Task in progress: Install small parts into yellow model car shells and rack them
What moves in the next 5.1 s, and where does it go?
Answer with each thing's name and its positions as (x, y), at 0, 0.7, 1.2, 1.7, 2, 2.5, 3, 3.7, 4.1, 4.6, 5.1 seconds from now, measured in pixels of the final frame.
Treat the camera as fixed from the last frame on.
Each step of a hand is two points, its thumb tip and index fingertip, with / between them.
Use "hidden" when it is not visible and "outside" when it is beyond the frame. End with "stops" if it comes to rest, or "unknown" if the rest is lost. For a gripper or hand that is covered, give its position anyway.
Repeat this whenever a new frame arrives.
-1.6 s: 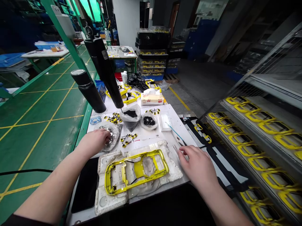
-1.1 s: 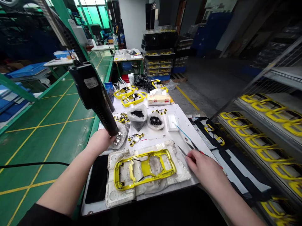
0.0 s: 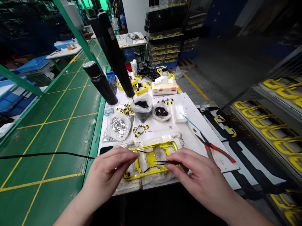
metal tweezers: (169, 163) (147, 171) (142, 173) (128, 174) (118, 172) (106, 172) (106, 169) (118, 168) (131, 162) (144, 171) (160, 169)
small silver part: hidden (140, 174) (139, 177) (134, 179) (127, 177) (126, 177) (125, 176) (127, 175) stops
left hand: (130, 159)/(139, 157) (135, 176)/(139, 180) (134, 177)/(138, 182) (130, 179)/(134, 183) (123, 180)/(120, 172) (124, 182)/(123, 178) (123, 182)/(123, 179) (122, 182)/(126, 177) (126, 181)/(127, 176) (116, 133)/(116, 134) (121, 131)/(121, 131)
right hand: (170, 164)/(166, 161) (158, 173)/(155, 175) (156, 175)/(153, 177) (151, 177)/(147, 178) (147, 173)/(144, 175) (137, 175)/(143, 180) (135, 174)/(141, 179) (139, 174)/(144, 179) (154, 167)/(156, 168) (163, 168)/(164, 168) (169, 168)/(170, 170)

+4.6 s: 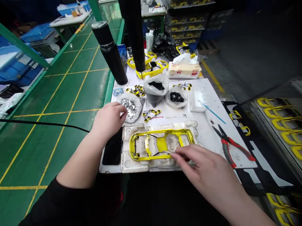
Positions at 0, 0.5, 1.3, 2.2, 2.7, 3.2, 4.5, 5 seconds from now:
metal tweezers: (174, 153) (178, 154) (175, 152) (162, 152) (157, 152) (151, 151) outside hidden
small silver part: hidden hidden (127, 109) (146, 150) (145, 151) (140, 152) outside outside
left hand: (125, 113)/(125, 115) (130, 112)/(130, 113) (128, 110)/(127, 107) (146, 151)/(145, 151) (144, 152)/(144, 152) (140, 151)/(139, 153) unknown
right hand: (176, 154)/(176, 154) (183, 155)/(182, 157) (180, 153)/(178, 153) (167, 153)/(164, 153) (162, 153)/(160, 154) (157, 152)/(153, 153) outside unknown

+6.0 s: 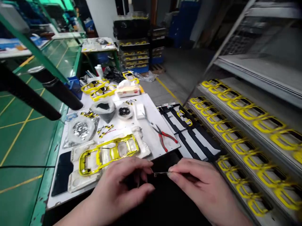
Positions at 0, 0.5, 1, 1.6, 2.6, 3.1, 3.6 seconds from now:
metal tweezers: (166, 173) (104, 152) (94, 155) (94, 155) (94, 154) (134, 136) (148, 138)
small silver part: (155, 175) (105, 162) (78, 155) (79, 155) (80, 155) (81, 154) hidden
left hand: (152, 186)/(155, 169) (71, 163)/(74, 161) (78, 164)/(80, 161) (79, 165)/(82, 159) (81, 165)/(84, 159) (71, 162)/(77, 158) (24, 112)/(18, 99)
right hand: (171, 173)/(168, 177) (106, 151)/(107, 154) (95, 153)/(98, 156) (95, 154)/(98, 156) (96, 154)/(97, 155) (135, 140)/(134, 137) (150, 140)/(152, 137)

